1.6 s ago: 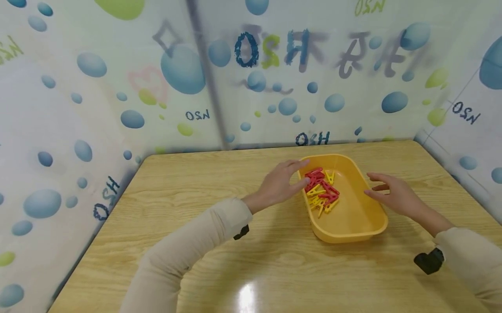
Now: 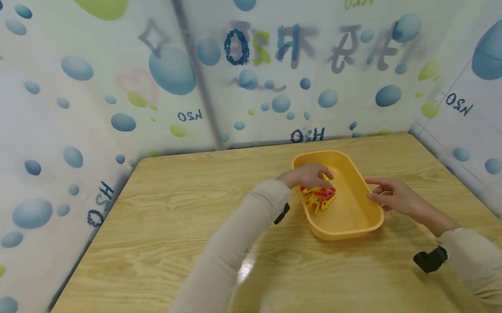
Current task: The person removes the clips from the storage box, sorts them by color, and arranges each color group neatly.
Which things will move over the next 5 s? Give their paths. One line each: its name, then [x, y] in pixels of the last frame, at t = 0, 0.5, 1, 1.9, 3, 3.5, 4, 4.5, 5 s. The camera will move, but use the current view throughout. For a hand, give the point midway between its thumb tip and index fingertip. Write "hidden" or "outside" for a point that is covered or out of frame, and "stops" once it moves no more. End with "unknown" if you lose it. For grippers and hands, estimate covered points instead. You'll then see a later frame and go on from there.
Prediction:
red clothespin: hidden [329, 187] [329, 190] [329, 189] [326, 181] [313, 175] [270, 181] [243, 184] [229, 185]
left hand: [328, 183] [328, 190] [327, 195] [324, 196] [321, 184] [307, 179] [267, 185] [240, 188] [226, 189]

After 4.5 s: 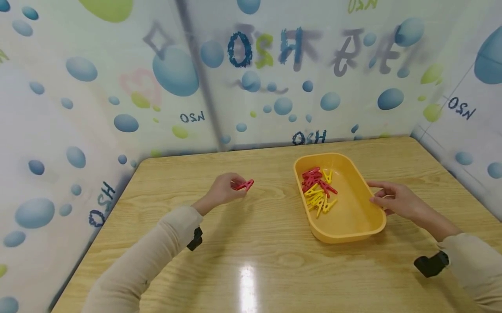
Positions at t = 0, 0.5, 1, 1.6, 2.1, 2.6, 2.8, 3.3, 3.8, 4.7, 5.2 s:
red clothespin: [246, 185] [231, 187] [233, 190] [231, 193] [229, 194] [230, 195] [229, 195] [230, 195] hidden hidden hidden
left hand: [242, 190] [228, 190] [230, 194] [228, 197] [227, 198] [226, 197] [225, 197] [229, 193] [248, 190] [304, 180] [329, 168]

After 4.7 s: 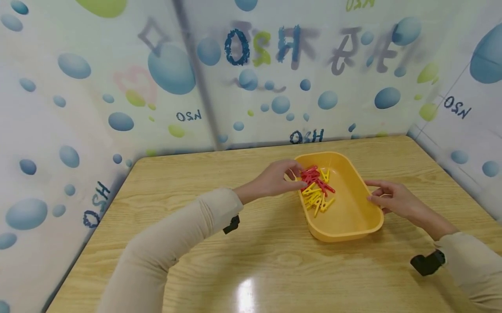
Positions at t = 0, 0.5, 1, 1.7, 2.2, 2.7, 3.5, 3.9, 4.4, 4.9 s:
left hand: [302, 179] [327, 168] [339, 157] [322, 164] [320, 168] [319, 168] [316, 171] stops

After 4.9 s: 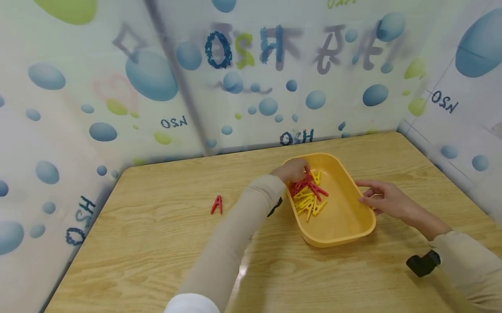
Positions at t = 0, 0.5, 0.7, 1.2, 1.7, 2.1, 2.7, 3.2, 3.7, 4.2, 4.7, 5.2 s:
red clothespin: [305, 172] [305, 172] [305, 172] [305, 170] [306, 169] [303, 162] [301, 160] [289, 161] [254, 172] [235, 188] [235, 196] [236, 198]
left hand: [303, 176] [303, 174] [303, 176] [305, 173] [306, 173] [305, 166] [301, 163] [288, 159] [250, 170] [230, 189] [230, 196] [228, 201]

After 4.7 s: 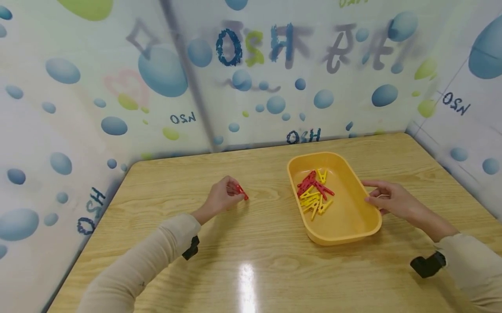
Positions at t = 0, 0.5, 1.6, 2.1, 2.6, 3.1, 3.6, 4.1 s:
red clothespin: [242, 192] [243, 195] [251, 199] [252, 197] [245, 195] stops
left hand: [237, 192] [234, 197] [247, 202] [249, 201] [243, 199] stops

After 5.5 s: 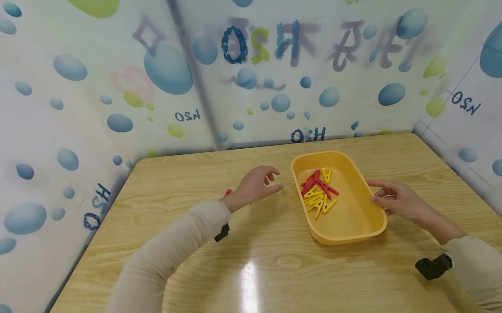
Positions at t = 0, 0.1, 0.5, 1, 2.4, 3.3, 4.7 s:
left hand: [277, 182] [281, 181] [299, 178] [316, 178] [313, 179] [310, 183] [308, 185]

